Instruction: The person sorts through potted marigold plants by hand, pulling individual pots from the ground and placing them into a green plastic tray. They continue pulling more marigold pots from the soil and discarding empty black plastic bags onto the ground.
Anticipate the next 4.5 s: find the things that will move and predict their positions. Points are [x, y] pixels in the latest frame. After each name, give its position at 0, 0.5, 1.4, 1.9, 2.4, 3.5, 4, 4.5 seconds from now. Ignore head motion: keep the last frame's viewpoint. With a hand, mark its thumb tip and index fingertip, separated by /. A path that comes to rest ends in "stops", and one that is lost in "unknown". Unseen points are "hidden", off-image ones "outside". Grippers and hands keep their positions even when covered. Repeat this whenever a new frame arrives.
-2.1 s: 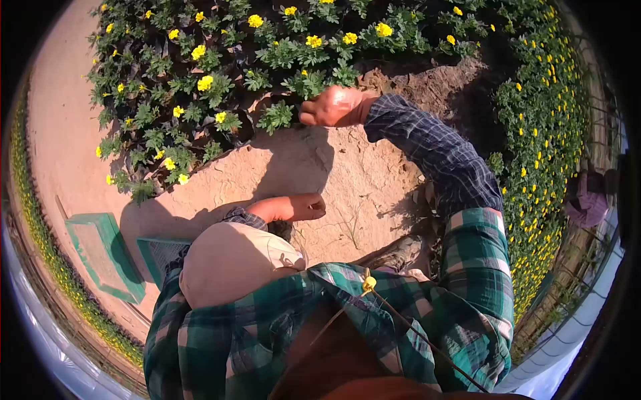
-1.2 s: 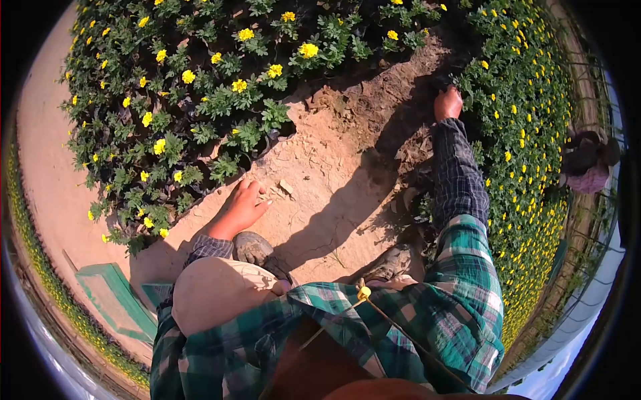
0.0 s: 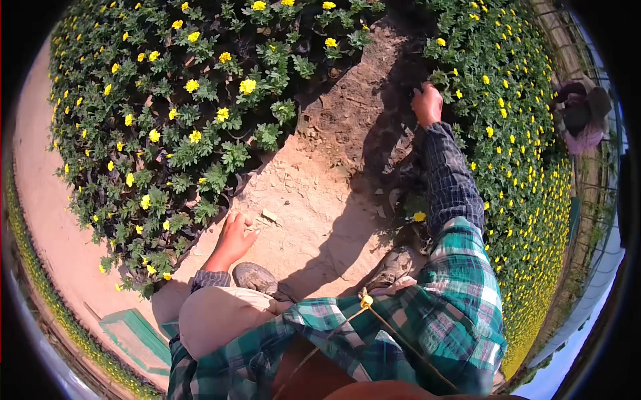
yellow-flowered marigold in black bag: [439, 85] [334, 100] stops
small marigold in black bag: hidden hidden hidden [424, 45] [372, 73] [372, 77] hidden hidden
left hand: [257, 233]/[248, 224] [257, 232]/[248, 224] [261, 233]/[246, 223] [261, 233]/[246, 222] [263, 233]/[248, 222] [263, 234]/[248, 222] [247, 222]/[235, 210] [169, 280]/[165, 275]
right hand: [415, 92]/[422, 90] [368, 104]/[364, 97] [397, 44]/[395, 38] [430, 55]/[431, 52] [400, 79]/[400, 71] [432, 79]/[427, 70] [435, 257]/[434, 251] [382, 180]/[380, 173]

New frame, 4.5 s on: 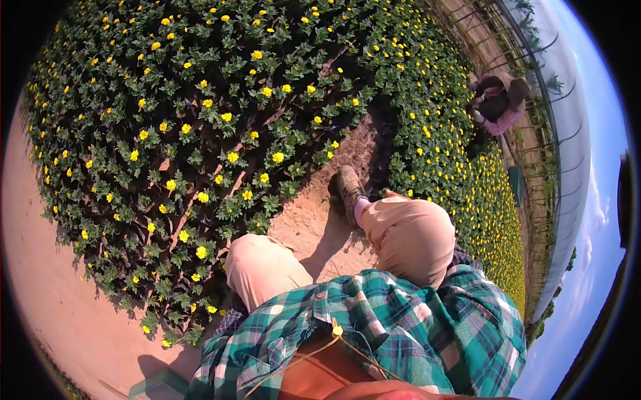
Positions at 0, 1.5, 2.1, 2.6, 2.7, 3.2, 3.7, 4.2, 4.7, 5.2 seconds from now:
left hand: [213, 322]/[205, 320] [260, 114]/[255, 117] [219, 169]/[214, 174] [220, 184]/[217, 186] [221, 182]/[219, 184] [226, 181]/[222, 188] [219, 184]/[214, 192] [217, 186]/[215, 192] [218, 183]/[214, 192] [220, 182]/[217, 188]
right hand: [364, 200]/[361, 197] [350, 64]/[348, 59] [368, 82]/[369, 75] [364, 79]/[364, 77] [361, 78]/[361, 76] [355, 90]/[356, 86] [372, 78]/[373, 79] stops

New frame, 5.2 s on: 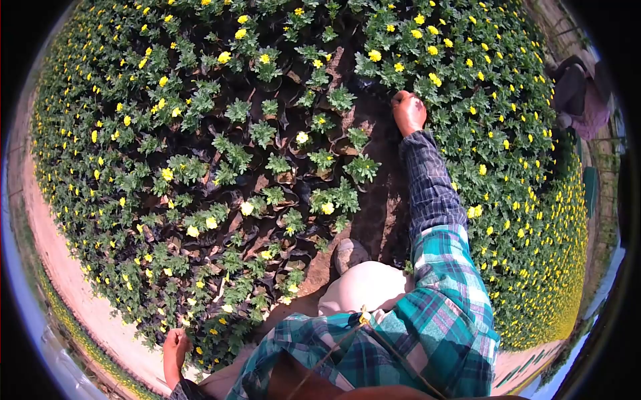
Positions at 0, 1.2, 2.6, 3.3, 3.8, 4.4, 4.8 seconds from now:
yellow-flowered marigold in black bag: hidden hidden hidden hidden [369, 38] [376, 74] [377, 65]
right hand: [394, 101]/[397, 99] [369, 89]/[364, 81] [368, 68]/[378, 73] [345, 65]/[348, 61] [371, 47]/[373, 44] [384, 74]/[376, 69] [380, 43]/[385, 48]

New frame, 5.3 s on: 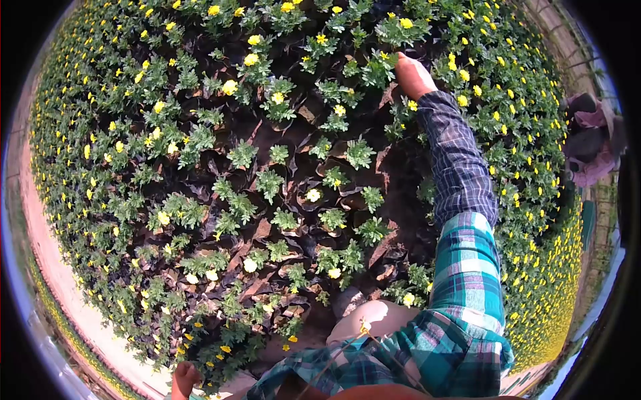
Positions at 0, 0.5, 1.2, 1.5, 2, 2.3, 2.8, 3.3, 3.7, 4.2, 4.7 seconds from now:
pair of marigolds in black bags: hidden hidden hidden [448, 99] [440, 99] [441, 102] [441, 165] [408, 253] [406, 266] stops
left hand: [190, 367]/[192, 367] [192, 364]/[194, 364] [187, 357]/[189, 356] [187, 357]/[189, 356] [187, 358]/[189, 356] [188, 357]/[190, 356] [189, 350]/[190, 351] [178, 348]/[179, 348] [184, 356]/[185, 358] [191, 359]/[193, 361] [188, 355]/[189, 356]
right hand: [402, 70]/[395, 66] [431, 84]/[443, 88] [417, 87]/[416, 77] [462, 100]/[461, 95] [429, 112]/[427, 110] [435, 115]/[435, 111] [448, 181]/[444, 160] [409, 240]/[407, 236] [457, 109]/[455, 108] [453, 87]/[452, 87] [432, 139]/[436, 137]

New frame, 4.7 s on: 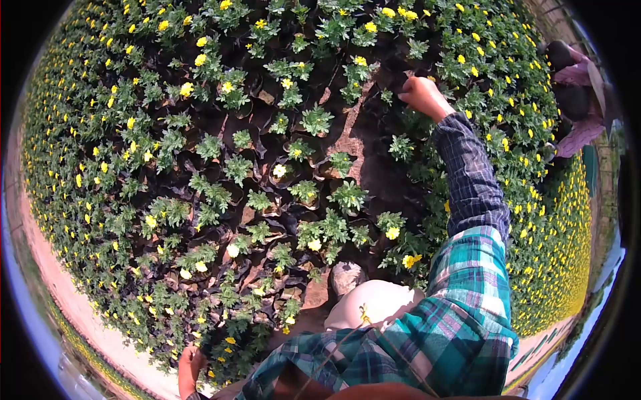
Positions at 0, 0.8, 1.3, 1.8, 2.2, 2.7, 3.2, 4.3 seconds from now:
yellow-flowered marigold in black bag: hidden hidden hidden hidden [411, 81] [371, 109] stops
right hand: [398, 95]/[403, 92] [387, 73]/[384, 71] [394, 104]/[400, 100] [393, 107]/[392, 100] [406, 105]/[402, 99] [352, 138]/[350, 132] [387, 182]/[387, 176] [398, 139]/[410, 125]

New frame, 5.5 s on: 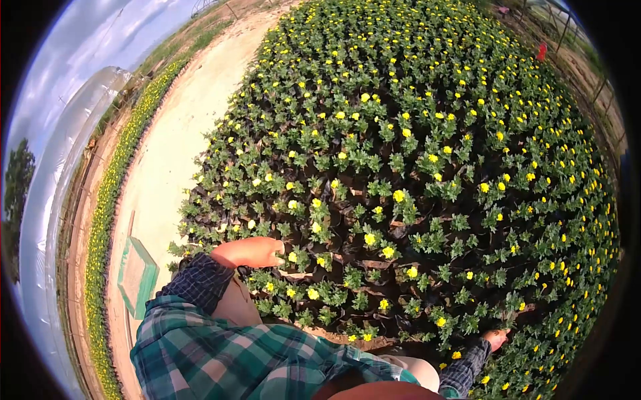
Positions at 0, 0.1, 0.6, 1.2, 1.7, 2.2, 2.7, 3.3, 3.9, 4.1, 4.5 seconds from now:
bunch of marigolds in black bags: [509, 325] [506, 328] [502, 336] [506, 330] [342, 232] [187, 294] [196, 290] [208, 299] [226, 291] stops
green plastic mesh tray: hidden hidden hidden [183, 311] [152, 348] [173, 353] [168, 340] stops
left hand: [281, 263]/[280, 254] [281, 262]/[279, 253] [248, 266]/[246, 264] [180, 291]/[179, 295] [183, 344]/[172, 343] [198, 380]/[191, 370] [175, 320]/[173, 316] [202, 303]/[202, 297] [192, 277]/[193, 273] [216, 267]/[215, 264] [218, 265]/[220, 260]
right hand: [502, 327]/[504, 328] [502, 329]/[499, 329] [494, 339]/[491, 342] [442, 318]/[446, 321] [353, 249]/[344, 237] [193, 296]/[192, 294] [206, 284]/[204, 280] [221, 307]/[217, 291] [269, 306]/[270, 295] stops

